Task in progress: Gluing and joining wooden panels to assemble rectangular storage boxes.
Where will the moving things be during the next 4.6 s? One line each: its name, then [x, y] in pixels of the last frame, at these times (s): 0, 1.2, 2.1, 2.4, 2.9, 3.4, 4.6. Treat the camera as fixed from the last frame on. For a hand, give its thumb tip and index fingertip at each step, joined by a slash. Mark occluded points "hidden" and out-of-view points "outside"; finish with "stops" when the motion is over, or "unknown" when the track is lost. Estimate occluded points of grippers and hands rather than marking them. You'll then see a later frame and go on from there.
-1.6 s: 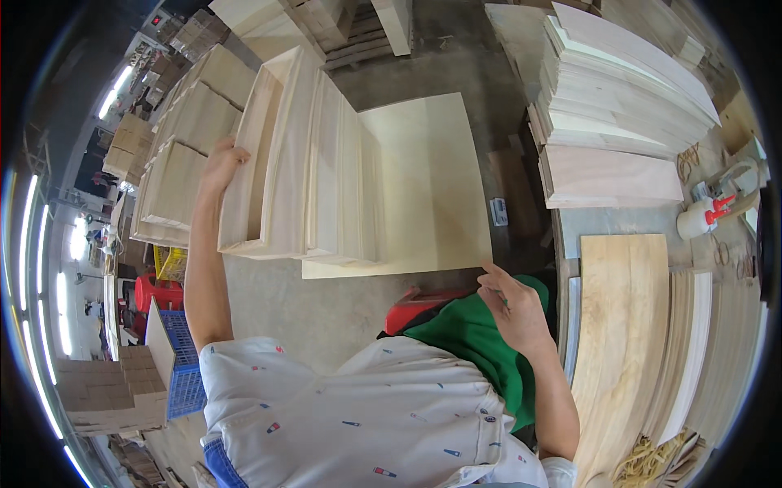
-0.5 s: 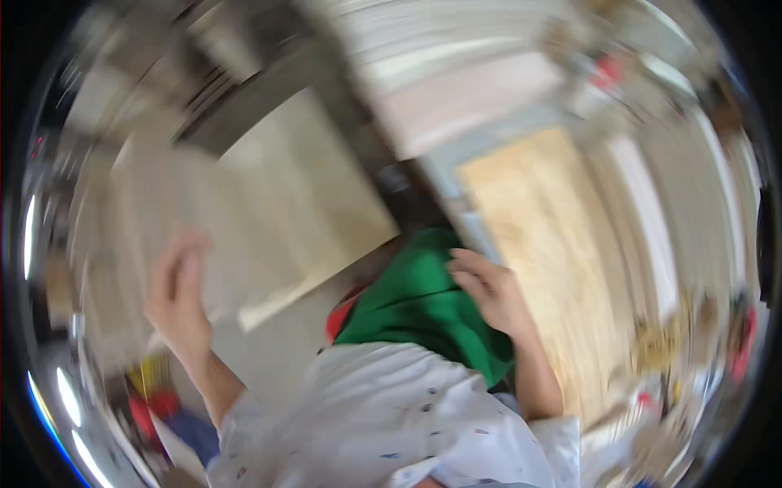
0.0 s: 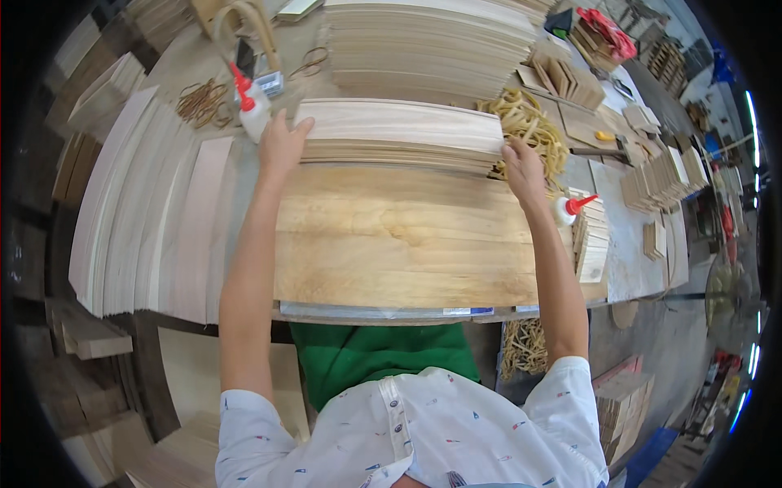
long grooved wooden panel: [401, 124] [405, 252] [407, 280] [404, 271] stops
long grooved wooden panel: [401, 131] [402, 219] stops
white glue bottle with red nozzle: [565, 210] [565, 210] [565, 210] [565, 210] [565, 210] [562, 216] [459, 222]
left hand: [308, 123]/[280, 110] [322, 264]/[294, 239] [322, 307]/[303, 242] [321, 302]/[303, 237] [321, 301]/[300, 237] [322, 286]/[304, 241] [377, 301]/[373, 238]
right hand: [500, 147]/[506, 141] [495, 279]/[507, 257] [493, 308]/[508, 256] [489, 301]/[503, 245] [487, 299]/[503, 246] [534, 224]/[561, 204] [491, 223]/[492, 192]

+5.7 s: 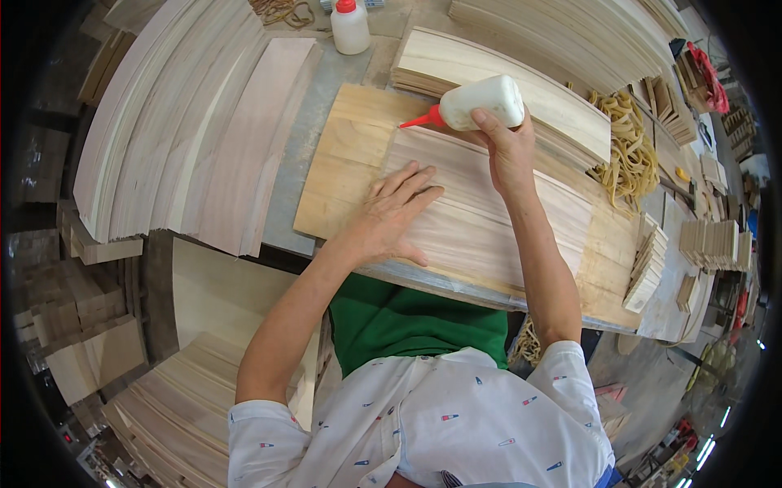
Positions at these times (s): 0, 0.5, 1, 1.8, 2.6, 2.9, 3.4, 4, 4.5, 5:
white glue bottle with red nozzle: [477, 105] [467, 109] [467, 114] [560, 158] [642, 219] [652, 229] [538, 197] [458, 173] [493, 190] [591, 246]
right hand: [476, 110]/[493, 90] [454, 127]/[483, 90] [453, 132]/[484, 93] [550, 168]/[573, 141] [633, 223]/[650, 205] [654, 232]/[658, 219] [545, 208]/[551, 176] [449, 187]/[476, 148] [483, 204]/[512, 164] [581, 257]/[609, 228]

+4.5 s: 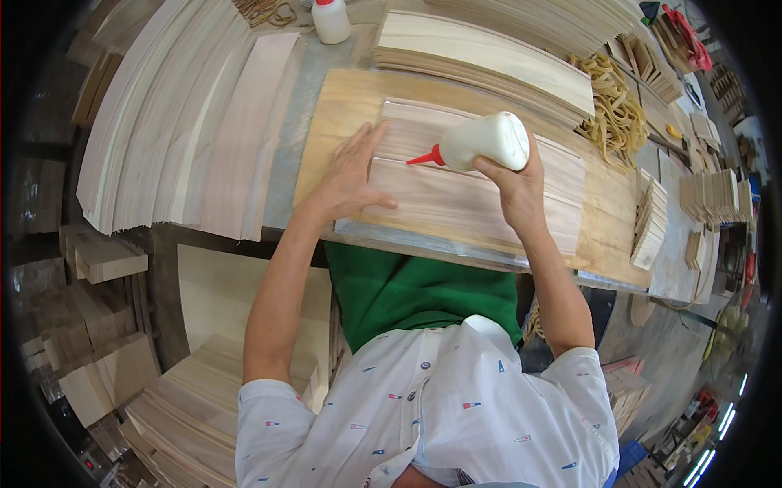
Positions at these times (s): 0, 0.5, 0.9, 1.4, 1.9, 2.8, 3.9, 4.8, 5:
white glue bottle with red nozzle: [480, 144] [585, 194] [622, 212] [638, 219] [628, 210] [623, 204] [621, 238] [618, 274] [627, 253]
left hand: [388, 202]/[383, 125] [380, 202]/[379, 126] [377, 204]/[380, 126] [378, 204]/[385, 128] [455, 240]/[492, 171] [455, 240]/[489, 171] [454, 237]/[489, 169] [458, 236]/[490, 171] [470, 236]/[497, 173]
right hand: [473, 161]/[496, 122] [579, 208]/[603, 177] [614, 223]/[635, 198] [637, 229]/[649, 207] [634, 216]/[634, 209] [630, 207]/[630, 201] [628, 242]/[629, 233] [626, 283]/[624, 270] [634, 262]/[632, 241]

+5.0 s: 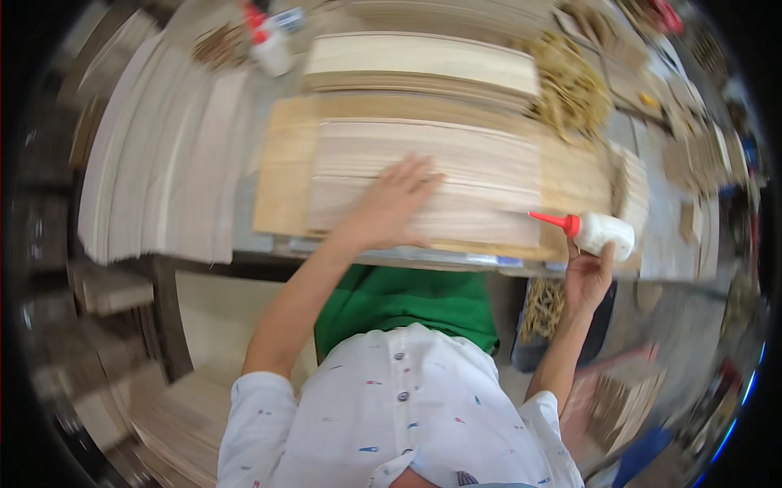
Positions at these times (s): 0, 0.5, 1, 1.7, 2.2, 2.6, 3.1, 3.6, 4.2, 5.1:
white glue bottle with red nozzle: [601, 235] [326, 140] [309, 161] [314, 113] [327, 75] [410, 48] [584, 137] [572, 167] [582, 163] [582, 163]
thin pinkish plywood sheet: [210, 165] [210, 165] [210, 165] [210, 165] [210, 165] [210, 165] [210, 165] [210, 165] [210, 166] [446, 196]
left hand: [423, 241]/[439, 175] [440, 236]/[449, 176] [444, 236]/[451, 175] [445, 235]/[453, 175] [444, 238]/[452, 175] [441, 240]/[450, 175] [432, 244]/[442, 176] [314, 180]/[286, 146] [222, 192]/[198, 175] [340, 198]/[351, 182]
right hand: [609, 245]/[606, 222] [339, 149]/[339, 111] [318, 179]/[315, 130] [321, 127]/[324, 83] [333, 83]/[340, 48] [417, 46]/[415, 31] [581, 138]/[591, 126] [563, 153]/[561, 129] [521, 198]/[520, 174] [534, 203]/[538, 173]

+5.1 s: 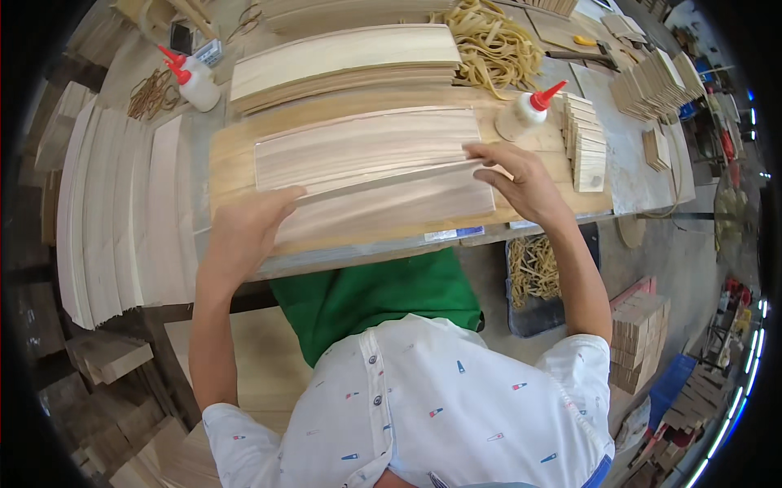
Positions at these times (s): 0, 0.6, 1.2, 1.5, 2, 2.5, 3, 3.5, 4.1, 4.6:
thin pinkish plywood sheet: [373, 181] [376, 165] [372, 161] [364, 163] [370, 166] [394, 160] [386, 160] stops
small square wooden end piece: [590, 168] [590, 168] [590, 168] [590, 168] [590, 168] [590, 168] [595, 174] [518, 177] [509, 179] [507, 178]
left hand: [281, 209]/[288, 190] [249, 197]/[247, 184] [247, 193]/[246, 179] [253, 188]/[252, 174] [253, 191]/[251, 179] [316, 186]/[324, 149] [325, 174]/[336, 155] [328, 172]/[337, 153] [327, 174]/[337, 154] [316, 183]/[320, 145]
right hand: [476, 167]/[473, 135] [493, 150]/[493, 140] [492, 149]/[492, 139] [499, 149]/[498, 140] [500, 152]/[497, 142] [579, 160]/[603, 147] [595, 191]/[606, 183] [526, 199]/[534, 182] [506, 202]/[516, 175] [575, 171]/[607, 163]

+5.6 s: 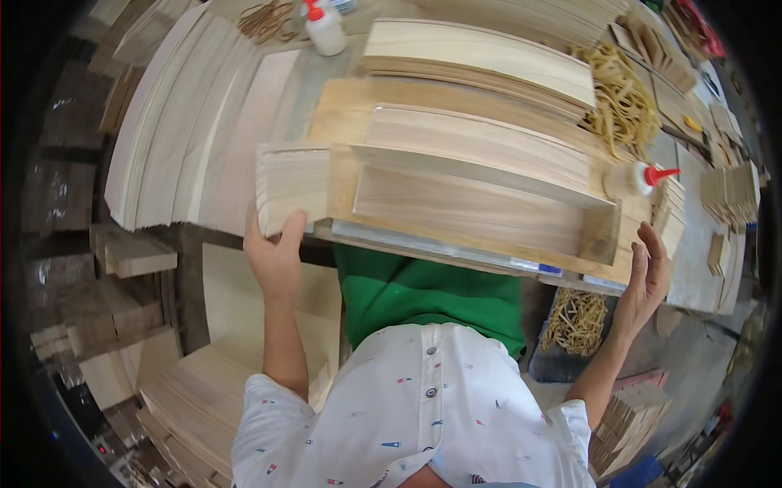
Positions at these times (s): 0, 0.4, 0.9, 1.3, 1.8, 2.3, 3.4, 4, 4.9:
long grooved wooden panel: [483, 138] [483, 138] [483, 138] [483, 138] [483, 138] [484, 145] [507, 88] [484, 202] [521, 206]
small square wooden end piece: [293, 185] [336, 181] [344, 181] [344, 182] [341, 186] [341, 186] [341, 186] hidden hidden
left hand: [305, 214]/[292, 194] [331, 201]/[325, 182] [347, 204]/[337, 173] [350, 206]/[340, 181] [404, 139]/[408, 85] [437, 147]/[449, 110] [500, 259]/[513, 216] [408, 252]/[450, 168] [432, 242]/[479, 167]
right hand: [640, 248]/[645, 227] [622, 236]/[624, 217] [620, 235]/[623, 216] [619, 234]/[622, 215] [644, 243]/[649, 222] [651, 270]/[656, 252] [548, 295]/[571, 171] [590, 294]/[630, 195] [596, 282]/[617, 196]

